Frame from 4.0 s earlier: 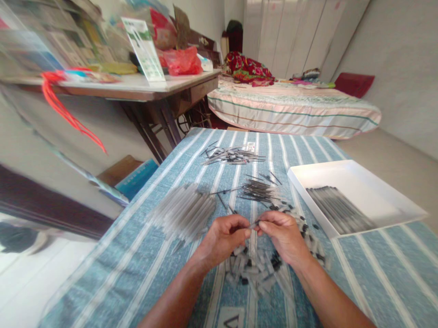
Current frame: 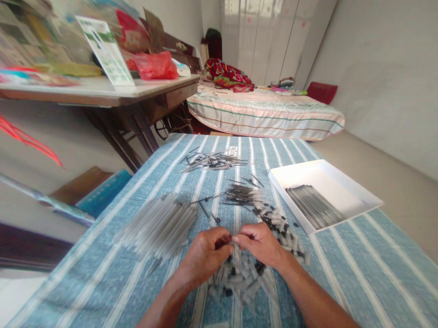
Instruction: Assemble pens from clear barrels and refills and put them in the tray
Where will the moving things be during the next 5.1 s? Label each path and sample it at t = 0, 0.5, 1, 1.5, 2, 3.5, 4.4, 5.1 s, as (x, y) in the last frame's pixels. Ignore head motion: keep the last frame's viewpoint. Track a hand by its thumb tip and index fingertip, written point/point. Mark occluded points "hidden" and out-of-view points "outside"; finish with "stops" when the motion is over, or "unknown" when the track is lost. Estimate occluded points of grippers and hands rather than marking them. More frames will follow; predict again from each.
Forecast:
clear pen barrel with refill: (230, 241) (230, 241) (231, 240) (231, 240) (230, 238) (208, 229) (202, 224) (210, 225)
translucent pen cap: hidden hidden hidden hidden hidden (221, 261) (231, 243) (237, 237)
left hand: (231, 247)/(231, 252) (230, 246)/(230, 251) (231, 245)/(232, 249) (231, 246)/(231, 249) (230, 242)/(231, 250) (211, 218)/(209, 221) (200, 214)/(198, 217) (200, 215)/(197, 216)
right hand: (234, 238)/(244, 250) (234, 239)/(243, 249) (235, 237)/(244, 249) (234, 239)/(244, 251) (236, 233)/(246, 246) (227, 268)/(228, 271) (237, 244)/(236, 245) (239, 243)/(243, 241)

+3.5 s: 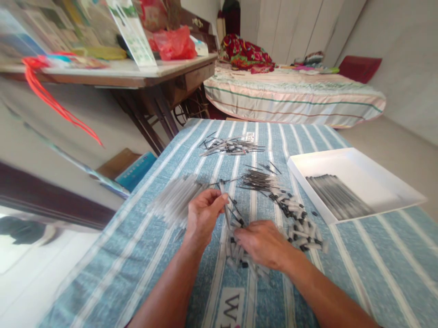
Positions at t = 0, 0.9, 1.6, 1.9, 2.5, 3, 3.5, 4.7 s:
clear pen barrel with refill: (225, 206) (221, 201) (227, 202) (228, 202) (230, 205) (231, 206) (232, 207) (333, 180)
translucent pen cap: (236, 236) (247, 220) (253, 216) (254, 215) (251, 216) (250, 215) (250, 216) (348, 191)
left hand: (229, 196)/(226, 199) (218, 191)/(217, 194) (218, 192)/(216, 194) (218, 192)/(216, 193) (226, 196)/(224, 201) (228, 197)/(226, 204) (231, 198)/(227, 204) (245, 204)/(245, 205)
right hand: (242, 242)/(242, 244) (253, 222)/(251, 223) (255, 221)/(258, 219) (255, 219)/(259, 218) (249, 221)/(251, 218) (248, 220)/(250, 220) (250, 219)/(251, 221) (339, 187)/(337, 189)

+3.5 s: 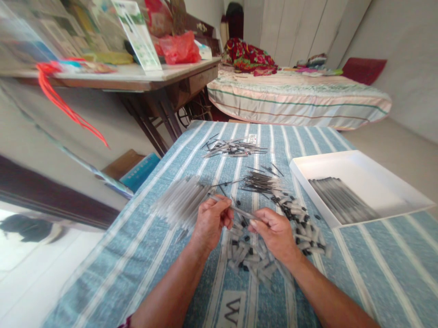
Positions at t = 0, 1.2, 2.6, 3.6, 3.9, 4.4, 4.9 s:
clear pen barrel with refill: (235, 209) (337, 183) hidden hidden hidden hidden hidden
translucent pen cap: (253, 218) (353, 194) hidden hidden hidden hidden hidden
clear pen barrel: hidden hidden hidden (205, 193) (208, 197) (222, 202) (226, 203)
left hand: (234, 200)/(230, 205) (248, 206)/(247, 207) (228, 199)/(227, 199) (212, 206)/(212, 204) (213, 210)/(213, 210) (224, 207)/(225, 209) (231, 204)/(231, 207)
right hand: (252, 221)/(253, 224) (344, 191)/(341, 192) (300, 199)/(297, 201) (259, 224)/(259, 230) (259, 225)/(259, 231) (251, 231)/(243, 228) (257, 225)/(248, 226)

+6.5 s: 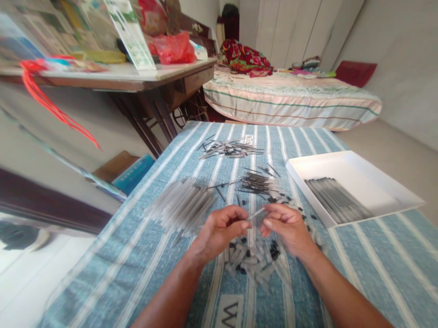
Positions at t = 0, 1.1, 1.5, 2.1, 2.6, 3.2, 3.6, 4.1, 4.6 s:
clear pen barrel: (249, 218) (237, 212) (236, 207) (238, 209) (243, 217) (251, 225) stops
small black pen plug: hidden hidden hidden (280, 207) (271, 216) (262, 222) (262, 223) (260, 224) (258, 225)
left hand: (250, 225)/(249, 225) (243, 213)/(242, 210) (241, 212)/(243, 201) (242, 215)/(246, 205) (249, 225)/(255, 216) (254, 233)/(262, 225) (255, 235)/(262, 233) (254, 236)/(262, 238) (253, 237)/(261, 239)
right hand: (265, 223)/(261, 213) (258, 252)/(264, 251) (256, 240)/(262, 242) (284, 210)/(282, 212) (270, 214)/(272, 216) (265, 224)/(263, 224) (265, 225)/(263, 228) (263, 227)/(261, 228) (261, 229)/(259, 229)

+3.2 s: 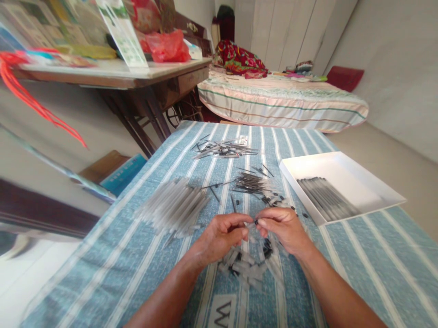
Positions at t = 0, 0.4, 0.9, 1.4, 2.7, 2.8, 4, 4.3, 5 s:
clear pen barrel: (244, 224) (245, 226) (245, 226) (245, 227) (247, 233) stops
left hand: (247, 233)/(255, 225) (248, 235)/(255, 232) (247, 235)/(255, 237) (246, 236)/(254, 238) (247, 239)/(252, 239) stops
right hand: (258, 223)/(256, 224) (258, 224)/(256, 228) (256, 226)/(254, 228) (254, 228)/(252, 228) (254, 227)/(259, 241) (252, 232)/(256, 239) (252, 228)/(261, 242) (251, 231)/(261, 243) (252, 231)/(259, 238)

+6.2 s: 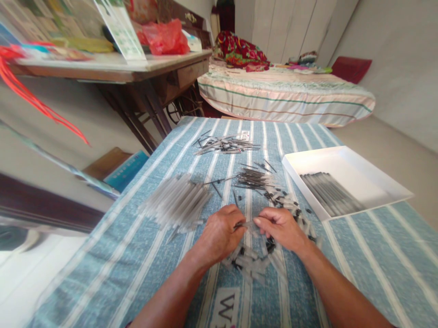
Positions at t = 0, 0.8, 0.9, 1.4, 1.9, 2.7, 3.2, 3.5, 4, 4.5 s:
clear pen barrel: (243, 224) (228, 206) (229, 206) (235, 210) (236, 212) (236, 212) (235, 206) (238, 206) (328, 178) (329, 183)
translucent pen cap: hidden (251, 231) (250, 230) (249, 228) (250, 224) (248, 224) (247, 216) (249, 213) (342, 189) (340, 193)
left hand: (243, 228)/(245, 231) (227, 198)/(228, 201) (227, 198)/(227, 201) (233, 201)/(232, 203) (238, 206)/(237, 207) (241, 206)/(240, 212) (242, 204)/(241, 208) (243, 206)/(244, 207) (248, 211)/(246, 211) (249, 213)/(249, 213)
right hand: (255, 221)/(263, 231) (253, 233)/(260, 238) (253, 232)/(259, 238) (251, 233)/(259, 237) (251, 231)/(256, 234) (250, 230)/(257, 236) (249, 222)/(255, 229) (253, 216)/(257, 225) (338, 187)/(337, 190) (337, 194)/(338, 201)

